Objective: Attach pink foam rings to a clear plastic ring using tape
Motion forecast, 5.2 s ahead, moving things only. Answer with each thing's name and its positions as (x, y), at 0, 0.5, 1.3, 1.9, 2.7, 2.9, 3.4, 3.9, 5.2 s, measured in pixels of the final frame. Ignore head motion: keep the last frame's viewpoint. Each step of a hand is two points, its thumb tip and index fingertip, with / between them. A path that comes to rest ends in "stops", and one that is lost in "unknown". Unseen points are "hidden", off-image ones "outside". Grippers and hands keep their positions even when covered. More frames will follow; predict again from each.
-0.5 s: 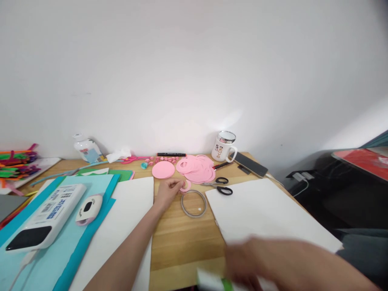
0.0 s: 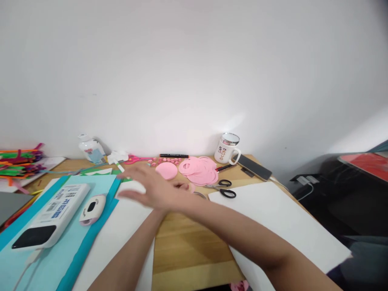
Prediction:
right hand: (115, 202)/(111, 185) (181, 185)/(180, 191) (190, 185)/(188, 182) (191, 184)/(191, 181) (194, 181)/(189, 177) (193, 183)/(192, 179) (193, 185)/(191, 183) (191, 187)/(191, 182) (192, 183)/(188, 180)

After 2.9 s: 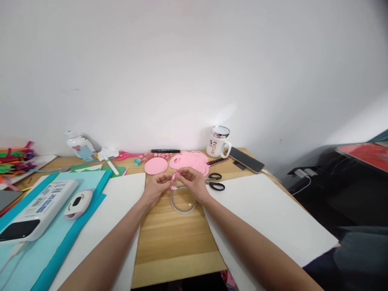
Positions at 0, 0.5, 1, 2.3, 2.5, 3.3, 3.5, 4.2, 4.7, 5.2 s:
right hand: (178, 177)/(177, 173) (177, 179)/(176, 177) (175, 181)/(176, 177) (176, 178)/(174, 175) (176, 178)/(173, 176) (176, 175)/(174, 174) (176, 177)/(174, 176) (177, 180)/(173, 179) (178, 181)/(174, 183) (178, 177)/(176, 179)

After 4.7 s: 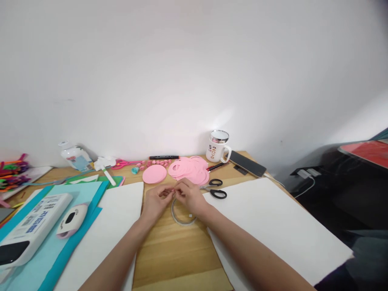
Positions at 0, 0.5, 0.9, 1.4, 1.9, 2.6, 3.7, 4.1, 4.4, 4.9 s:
thin roll of white tape: (184, 210) (184, 210) (184, 210) (184, 210) (184, 210) (184, 210) (184, 210) (184, 210) (180, 208) (171, 193)
right hand: (178, 191)/(174, 193) (178, 187)/(175, 189) (176, 190)/(173, 191) (176, 189)/(174, 190) (177, 190)/(174, 191) (175, 189)/(174, 190) (175, 188)/(174, 188) (183, 189)/(181, 187) (196, 216)/(191, 216) (175, 197)/(176, 180)

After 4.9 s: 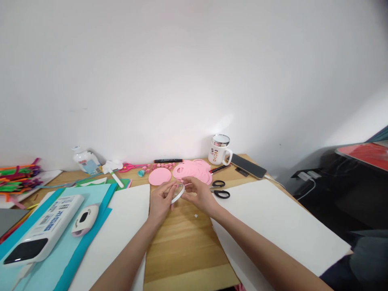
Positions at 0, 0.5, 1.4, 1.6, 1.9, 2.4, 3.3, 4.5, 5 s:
thin roll of white tape: (178, 192) (178, 192) (174, 189) (173, 188) (171, 187) stops
black-handled scissors: (217, 189) (217, 189) (217, 189) (215, 181) (203, 178) (192, 188) (189, 185) (192, 184) (189, 185)
left hand: (177, 186)/(179, 183) (176, 185)/(177, 182) (171, 183)/(171, 180) (170, 182)/(169, 179) (168, 182)/(168, 178) stops
right hand: (181, 196)/(182, 181) (190, 188)/(185, 175) (228, 188)/(215, 183) (220, 184)/(212, 176) (208, 182)/(201, 177) (192, 188)/(184, 190) (184, 189)/(183, 191) (187, 194)/(188, 191) (183, 192)/(184, 193)

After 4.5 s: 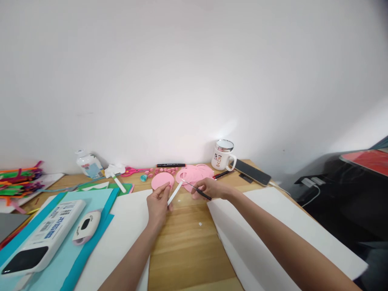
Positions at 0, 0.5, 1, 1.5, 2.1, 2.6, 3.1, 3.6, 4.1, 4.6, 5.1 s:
thin roll of white tape: (175, 193) (174, 194) (174, 194) (176, 194) (183, 205) (182, 208) stops
black-handled scissors: (197, 190) (194, 192) (194, 191) (198, 189) (224, 202) hidden hidden hidden hidden (225, 198) (225, 198)
left hand: (171, 186)/(170, 183) (171, 186)/(170, 183) (172, 186)/(170, 183) (173, 187)/(171, 184) (188, 198)/(189, 198) (187, 198)/(188, 197) (185, 196)/(186, 193) (185, 196)/(186, 193) (184, 195)/(186, 193) (183, 194)/(184, 191) (186, 197)/(189, 195)
right hand: (192, 201)/(193, 197) (189, 199)/(189, 199) (189, 200)/(189, 199) (193, 197)/(198, 194) (235, 201)/(219, 201) (212, 202)/(210, 204) (213, 205)/(212, 206) (213, 203)/(213, 205) (203, 194)/(205, 196) (185, 196)/(187, 197) (186, 202)/(188, 203)

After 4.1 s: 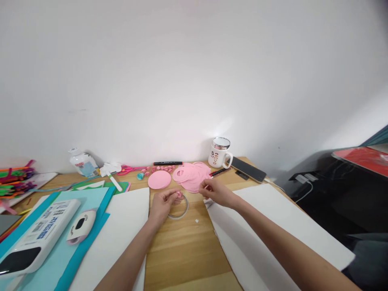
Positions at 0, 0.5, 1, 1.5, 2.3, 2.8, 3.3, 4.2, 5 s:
right hand: (199, 191)/(201, 194) (181, 194)/(183, 195) (183, 200)/(184, 201) (184, 201)/(186, 204) (181, 199)/(184, 195) (182, 197)/(182, 195) (183, 194)/(184, 195) (183, 197)/(181, 199) (183, 198)/(180, 200)

